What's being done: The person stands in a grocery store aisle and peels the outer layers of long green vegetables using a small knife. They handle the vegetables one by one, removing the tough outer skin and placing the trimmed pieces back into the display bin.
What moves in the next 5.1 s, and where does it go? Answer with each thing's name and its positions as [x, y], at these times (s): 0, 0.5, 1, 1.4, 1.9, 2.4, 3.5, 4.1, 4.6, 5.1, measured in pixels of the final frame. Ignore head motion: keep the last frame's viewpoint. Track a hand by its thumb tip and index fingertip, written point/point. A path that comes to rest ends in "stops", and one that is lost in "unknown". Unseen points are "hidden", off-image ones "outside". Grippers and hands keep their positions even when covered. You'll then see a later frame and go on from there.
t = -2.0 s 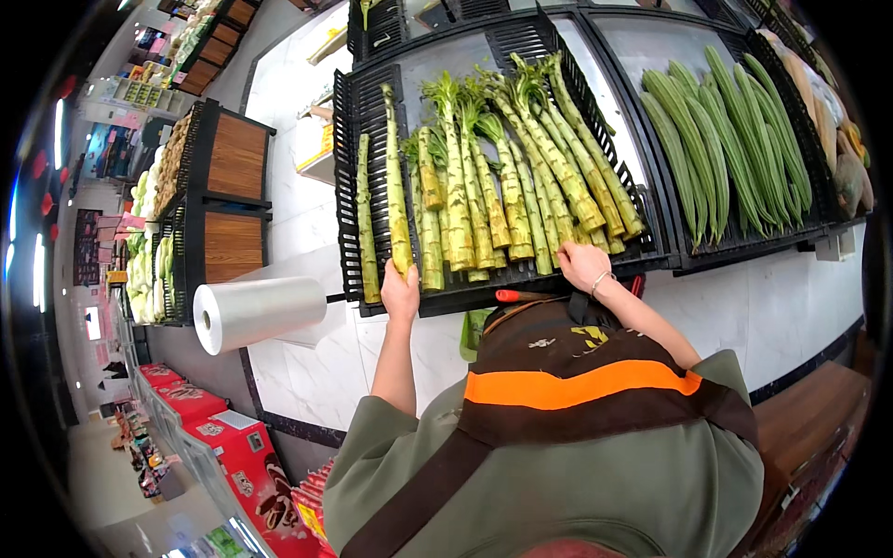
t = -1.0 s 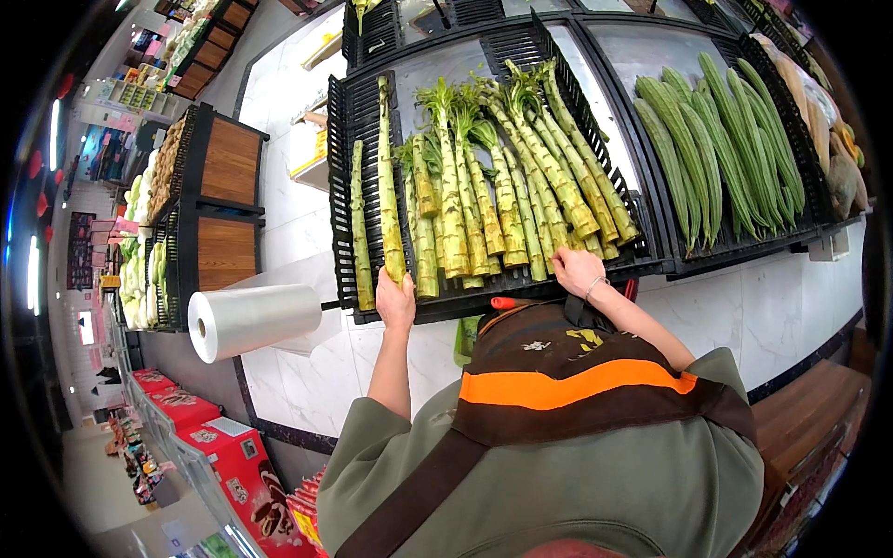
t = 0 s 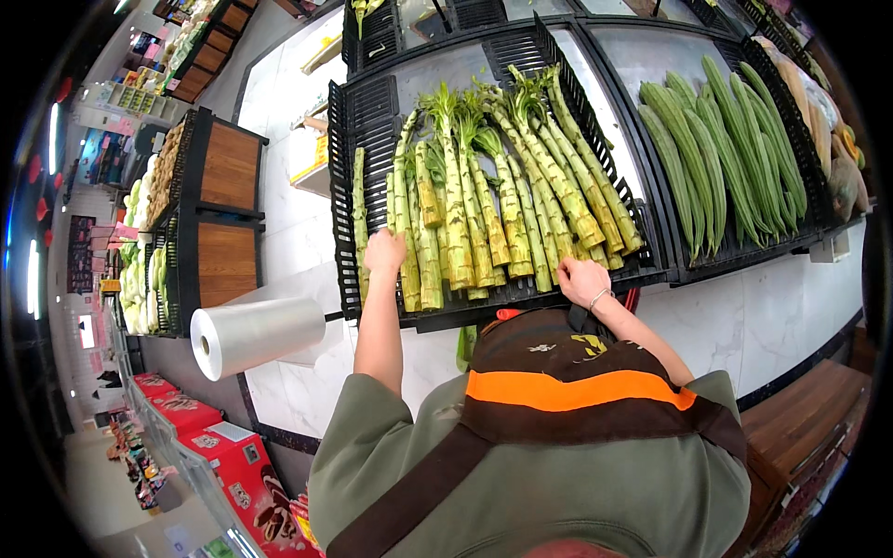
long celtuce stalk with a dark tip: [402, 216] [402, 216] [392, 219] [378, 194] [447, 201] [445, 204] [443, 236] [448, 241] [425, 255] [370, 241]
left hand: [403, 234]/[392, 235] [394, 159]/[393, 155] [396, 144]/[395, 147] [387, 147]/[394, 137] [474, 206]/[460, 183] [480, 197]/[466, 191] [478, 204]/[467, 199] [479, 214]/[469, 207] [459, 229]/[448, 233] [362, 208]/[369, 191]
right hand: [562, 270]/[567, 273] [566, 276]/[569, 278] [568, 277]/[571, 279] [496, 212]/[498, 194] [466, 123]/[466, 147] [454, 144]/[462, 167] [462, 140]/[471, 156] [443, 159]/[463, 170] [443, 138]/[461, 159] [456, 157]/[449, 161]

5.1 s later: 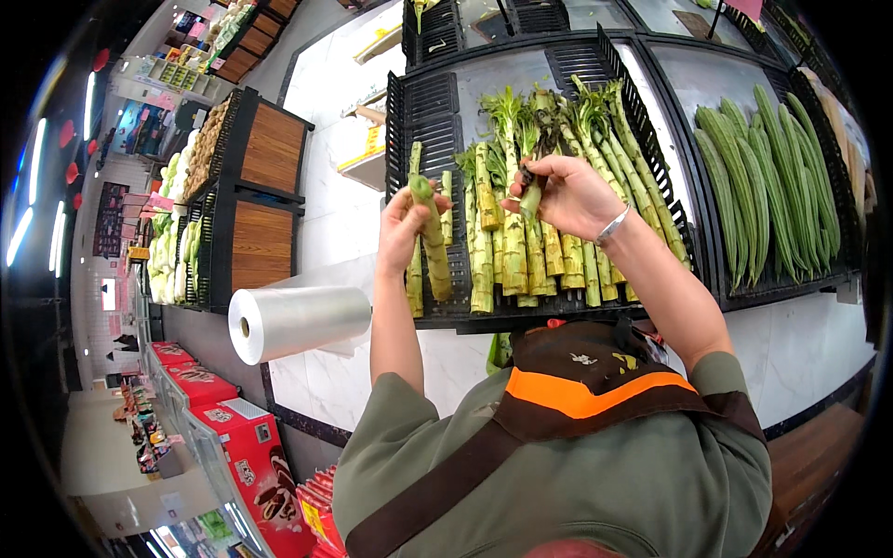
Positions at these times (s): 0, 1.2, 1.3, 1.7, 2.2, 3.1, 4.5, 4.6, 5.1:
long celtuce stalk with a dark tip: [433, 237] [457, 205] stops
pale leafless celtuce stalk: hidden [587, 225] [587, 225] [587, 225] [587, 225] [587, 225] [577, 162] [548, 153] [341, 190]
left hand: [428, 203]/[434, 186] [394, 210]/[397, 212] [351, 201]/[339, 207] [439, 194]/[428, 188] [549, 211]/[544, 200] [574, 173]/[556, 162] [566, 245]/[556, 221] [542, 245]/[531, 219] [372, 245]/[346, 234]
right hand: [534, 163]/[526, 165] [506, 269]/[510, 246] [519, 266]/[523, 249] [586, 265]/[585, 267] [636, 247]/[644, 235] [629, 246]/[642, 231] [561, 216]/[556, 222] [548, 219]/[548, 209] [582, 233]/[582, 221]

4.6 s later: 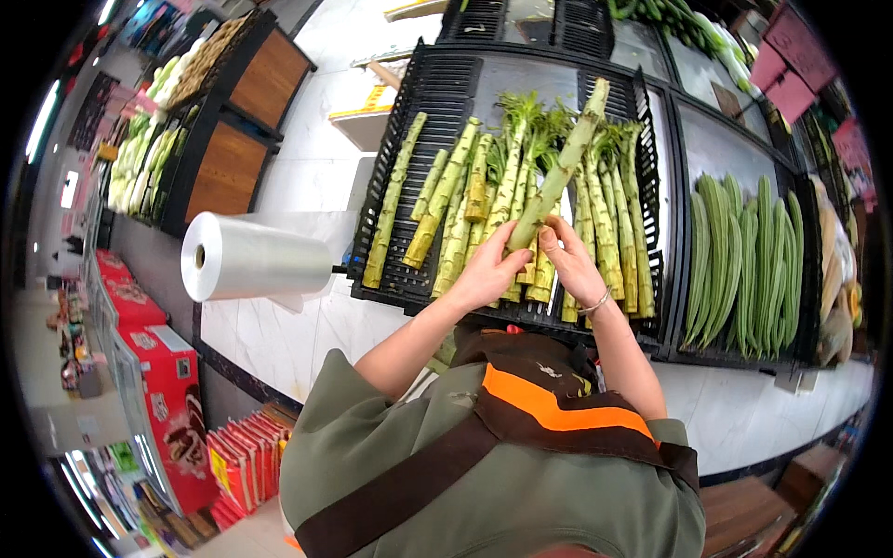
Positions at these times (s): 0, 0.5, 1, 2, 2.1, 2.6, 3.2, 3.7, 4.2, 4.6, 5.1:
pale leafless celtuce stalk: [562, 167] [336, 137] hidden hidden hidden hidden hidden hidden hidden hidden hidden
thick leafy celtuce stalk: [600, 230] [600, 230] [600, 230] [475, 183] [455, 185] [457, 206] stops
long curved celtuce stalk: hidden hidden hidden [587, 210] [587, 210] [582, 227] [555, 219] [582, 168] [618, 175] [645, 189] [631, 207]
left hand: [528, 253]/[523, 224] [349, 203]/[326, 184] [504, 205]/[505, 188] [493, 206]/[473, 196] [471, 210]/[450, 199] [463, 226]/[438, 210] [520, 210]/[500, 191] [580, 202]/[584, 203] [587, 230]/[583, 219] [601, 254]/[588, 237] [598, 264]/[580, 269]
right hand: [543, 230]/[543, 220] [565, 252]/[568, 241] [608, 270]/[626, 263] [575, 270]/[594, 267] [581, 281]/[601, 279] [587, 263]/[588, 280] [541, 290]/[549, 297] [541, 294]/[546, 280] [635, 181]/[621, 168] [655, 193]/[634, 188] [662, 195]/[647, 180]

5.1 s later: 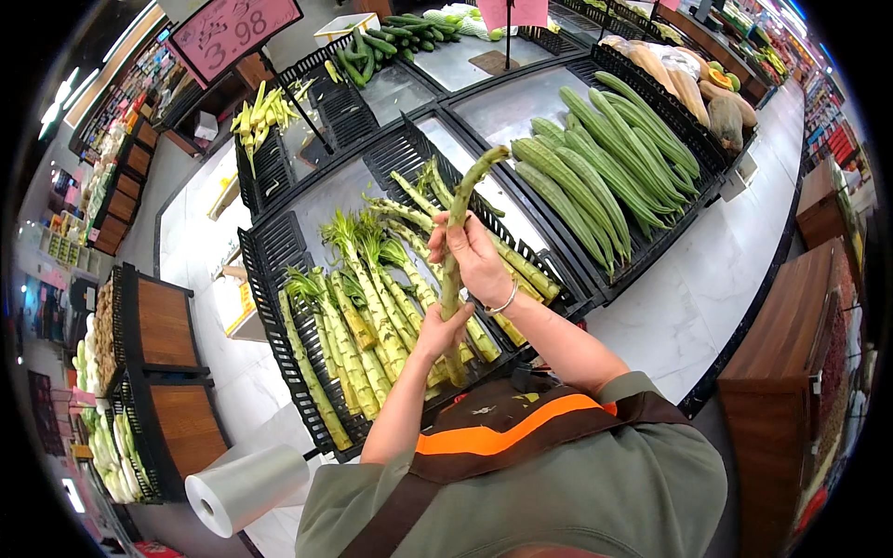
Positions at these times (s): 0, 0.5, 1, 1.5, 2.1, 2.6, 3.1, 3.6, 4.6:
long curved celtuce stalk: [455, 244] [447, 248] [345, 324] [356, 316] [376, 291] [399, 297] [418, 290] hidden hidden
mottled green celtuce stalk: hidden hidden [446, 288] [439, 288] [425, 282] [431, 277] [431, 277] [431, 277] hidden
celtuce stalk with a yellow-brown base: [474, 244] [474, 244] [474, 244] [474, 244] [474, 244] [474, 244] [465, 237] [480, 242] [409, 252]
left hand: [472, 304]/[463, 319] [465, 299]/[460, 303] [352, 311]/[333, 312] [368, 317]/[356, 313] [393, 286]/[376, 282] [415, 289]/[385, 273] [426, 267]/[394, 254] [453, 270]/[418, 255] [395, 237]/[412, 241]
right hand: [453, 225]/[436, 223] [429, 234]/[433, 226] [469, 329]/[485, 318] [468, 337]/[470, 333] [452, 348]/[454, 334] [464, 315]/[472, 304] [509, 271]/[508, 261] [497, 265]/[500, 260] [449, 265]/[427, 287]

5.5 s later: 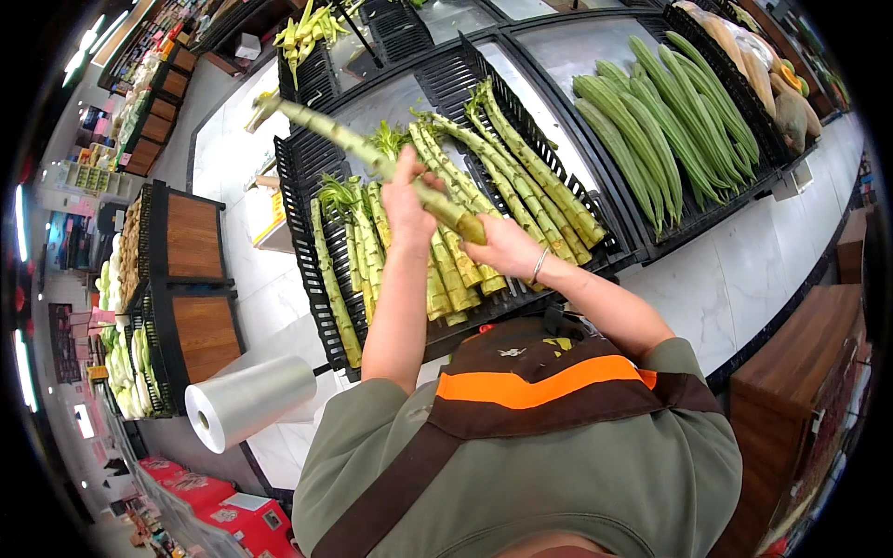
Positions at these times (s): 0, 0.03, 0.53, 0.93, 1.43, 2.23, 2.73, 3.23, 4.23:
celtuce stalk with a yellow-brown base: [377, 160] [371, 167] [433, 189] [385, 174] [435, 152] hidden hidden hidden hidden
celtuce stalk with a bent leafy tip: hidden hidden hidden hidden hidden [518, 177] [518, 177] [534, 188] [507, 158]
left hand: [411, 149]/[414, 164] [403, 152]/[409, 168] [430, 184]/[428, 207] [386, 152]/[395, 170] [473, 217]/[456, 192] [309, 283]/[284, 287] [468, 234]/[470, 229] [495, 251]/[496, 244] [495, 160]/[527, 170]
right hand: [465, 246]/[474, 235] [466, 249]/[475, 236] [486, 291]/[478, 272] [470, 263]/[471, 255] [466, 187]/[450, 189] [489, 226]/[495, 223] [568, 197]/[567, 189] [581, 269]/[587, 256] [550, 178]/[549, 199]

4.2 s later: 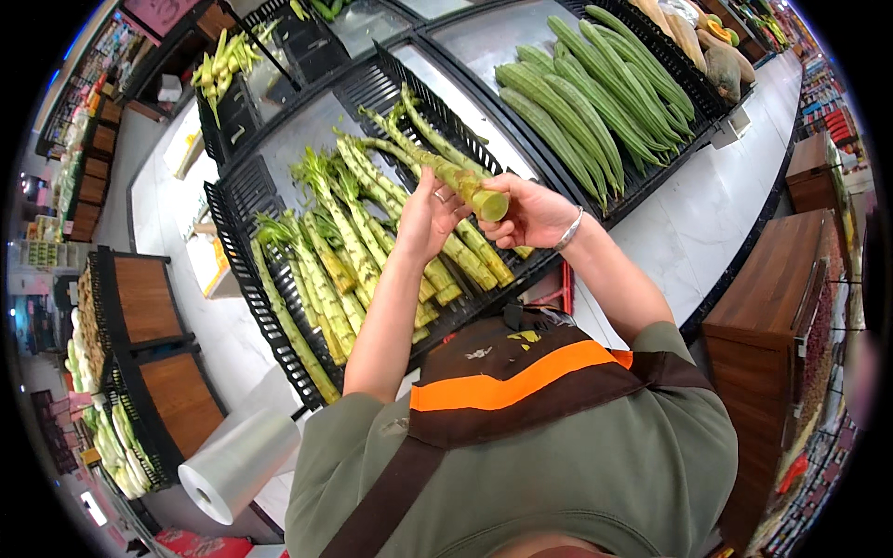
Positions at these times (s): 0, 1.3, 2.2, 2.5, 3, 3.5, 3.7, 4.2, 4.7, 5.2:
celtuce stalk with a bent leafy tip: [440, 167] [342, 211] [320, 202] [342, 224] [213, 348] hidden hidden hidden hidden hidden
tapered leafless celtuce stalk: hidden [459, 175] [459, 175] [459, 175] [456, 176] [459, 180] [444, 172] [433, 185] [384, 172] [347, 192]
left hand: [427, 170]/[461, 173] [363, 208]/[372, 232] [366, 218]/[372, 221] [392, 272]/[385, 263] [243, 356]/[234, 366] [230, 323]/[217, 333] [246, 267]/[234, 263] [400, 171]/[425, 173] [411, 192]/[419, 183] [373, 187]/[386, 207]
right hand: [487, 181]/[490, 203] [442, 294]/[447, 272] [435, 205]/[426, 215] [400, 221]/[408, 216] [491, 206]/[504, 198] [476, 187]/[468, 200] [451, 174]/[448, 189] [444, 203]/[448, 212] [442, 239]/[451, 245] [435, 267]/[447, 250]

